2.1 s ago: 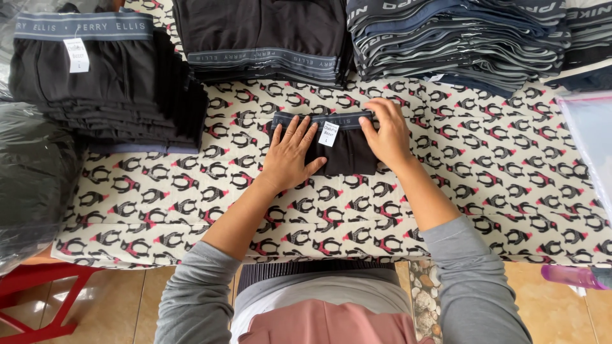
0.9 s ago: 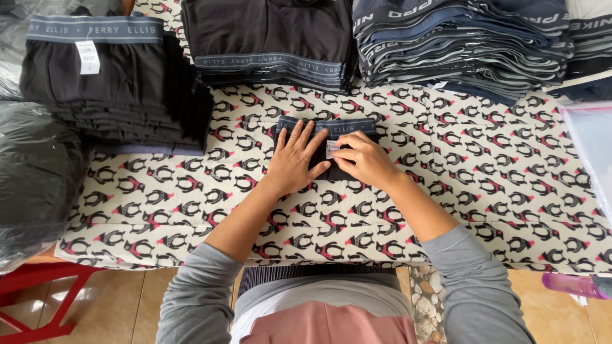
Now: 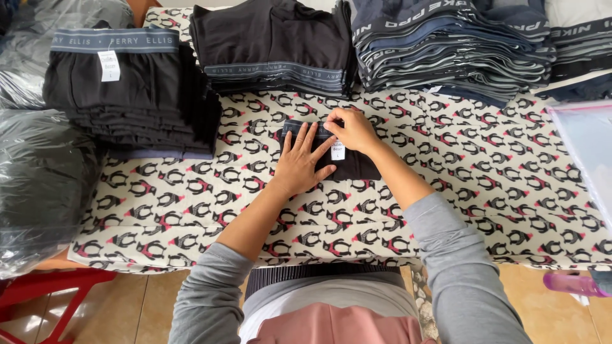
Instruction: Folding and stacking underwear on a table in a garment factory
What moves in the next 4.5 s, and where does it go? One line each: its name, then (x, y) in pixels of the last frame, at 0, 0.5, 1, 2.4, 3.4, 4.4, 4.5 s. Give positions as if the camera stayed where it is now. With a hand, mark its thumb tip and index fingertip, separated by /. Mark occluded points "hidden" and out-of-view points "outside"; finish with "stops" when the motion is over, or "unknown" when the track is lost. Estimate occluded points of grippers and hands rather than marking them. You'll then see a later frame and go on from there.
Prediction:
left hand: (336, 168)/(335, 138) (335, 167)/(327, 137) (335, 166)/(327, 136) (282, 174)/(284, 166) (319, 155)/(313, 130) (288, 127)/(277, 112) (297, 129)/(293, 116)
right hand: (326, 125)/(327, 123) (325, 124)/(328, 121) (335, 150)/(344, 123) (339, 159)/(346, 123) (357, 149)/(360, 123) (369, 125)/(372, 113) (362, 127)/(361, 116)

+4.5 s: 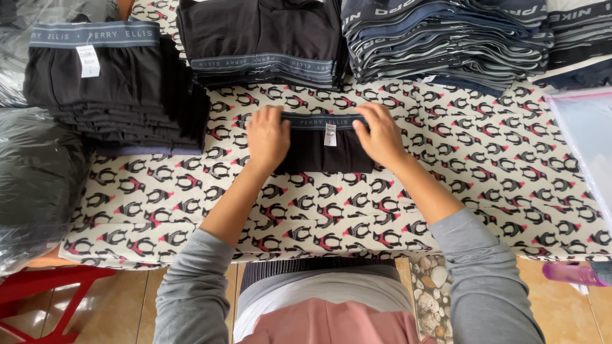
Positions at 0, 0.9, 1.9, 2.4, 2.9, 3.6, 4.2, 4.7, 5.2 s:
left hand: (288, 124)/(283, 111) (318, 148)/(323, 125) (315, 146)/(314, 122) (295, 149)/(283, 124) (282, 138)/(277, 126) (276, 133)/(276, 125) (279, 137)/(276, 125) (274, 138)/(274, 122) (271, 139)/(278, 125)
right hand: (354, 121)/(353, 109) (330, 147)/(331, 142) (340, 140)/(337, 118) (355, 148)/(358, 123) (360, 148)/(364, 125) (360, 138)/(365, 127) (365, 138)/(370, 121) (360, 141)/(364, 125) (362, 145)/(359, 136)

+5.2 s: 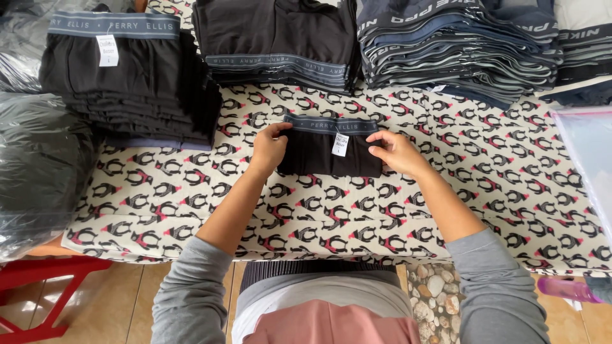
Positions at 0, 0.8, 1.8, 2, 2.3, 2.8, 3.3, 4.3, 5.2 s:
black Perry Ellis boxer briefs: (331, 146) (213, 64) (94, 46) (107, 51) (111, 54) (83, 42) stops
black Perry Ellis boxer briefs: (275, 29) (275, 29) (275, 29) (275, 29) (275, 29) (275, 29) (268, 29) (265, 26) (303, 135)
left hand: (282, 140)/(290, 126) (139, 51)/(159, 40) outside (90, 14)/(95, 19) (102, 16)/(100, 21) outside (275, 82)/(272, 57) (274, 82)/(264, 58) (266, 172)/(279, 170)
right hand: (373, 150)/(369, 141) (285, 76)/(285, 46) (141, 44)/(132, 14) (153, 42)/(145, 20) (155, 45)/(145, 22) (244, 59)/(243, 47) (325, 82)/(321, 68) (322, 63)/(323, 66) (384, 167)/(379, 172)

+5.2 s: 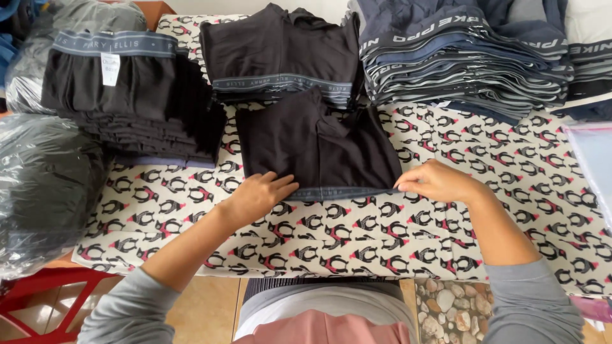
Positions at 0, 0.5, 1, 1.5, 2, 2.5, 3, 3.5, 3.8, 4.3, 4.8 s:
black Perry Ellis boxer briefs: (318, 150) (321, 182) (322, 180) stops
left hand: (281, 189)/(294, 187) (302, 252)/(295, 223) (330, 151)/(344, 129) (335, 127)/(324, 122) (297, 121)/(298, 105) (300, 123)/(295, 121) (291, 122)/(286, 120) (293, 123)/(287, 122) (339, 164)/(333, 150) (350, 215)/(348, 176) (327, 192)/(336, 172)
right hand: (400, 185)/(395, 189) (397, 230)/(395, 229) (384, 136)/(387, 127) (405, 135)/(408, 132) (368, 133)/(363, 127) (333, 142)/(329, 127) (323, 152)/(330, 124) (328, 207)/(325, 165) (335, 217)/(332, 180) (371, 203)/(376, 156) (340, 214)/(336, 182)

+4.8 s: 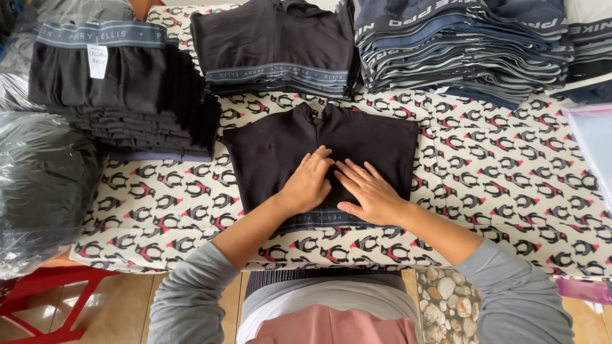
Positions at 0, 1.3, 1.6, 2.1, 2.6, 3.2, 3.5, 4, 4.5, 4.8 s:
black Perry Ellis boxer briefs: (321, 168) (321, 167) (320, 167) (321, 169) (319, 167) (314, 168) (311, 167) stops
left hand: (325, 183)/(333, 164) (343, 205)/(346, 176) (345, 214)/(367, 203) (358, 227)/(373, 209) (371, 236)/(385, 214) (367, 208)/(384, 192) (359, 207)/(363, 206) (357, 227)/(357, 210) (360, 231)/(357, 214) (359, 225)/(368, 211)
right hand: (338, 205)/(334, 173) (343, 185)/(343, 151) (363, 156)/(364, 131) (397, 131)/(415, 117) (404, 120)/(412, 117) (362, 111)/(368, 106) (350, 114)/(349, 108) (345, 119)/(344, 111) (334, 119)/(327, 111) (339, 122)/(343, 111)

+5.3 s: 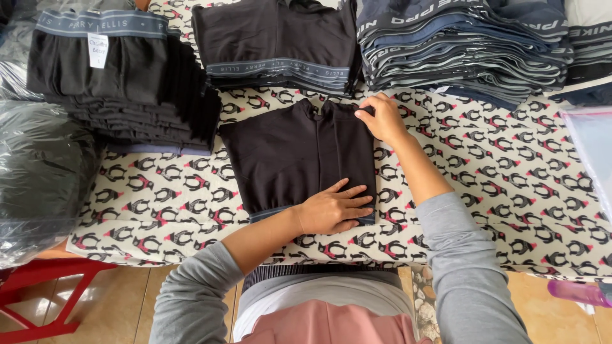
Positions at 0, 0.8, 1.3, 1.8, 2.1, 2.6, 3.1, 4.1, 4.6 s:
black Perry Ellis boxer briefs: (310, 162) (310, 163) (310, 162) (309, 162) (309, 164) (310, 164) (311, 164) (328, 163) (328, 163)
left hand: (357, 223)/(369, 212) (358, 225)/(370, 212) (359, 225)/(371, 211) (357, 218)/(361, 208) (308, 154)/(309, 136) (271, 133)/(274, 113) (245, 118)/(241, 124) (313, 118)/(311, 113) (317, 128)/(309, 105)
right hand: (358, 113)/(362, 106) (352, 117)/(352, 109) (331, 142)/(338, 119) (314, 160)/(316, 134) (309, 181)/(306, 157) (304, 210)/(293, 176) (304, 210)/(294, 177) (313, 200)/(322, 181) (314, 211)/(311, 205)

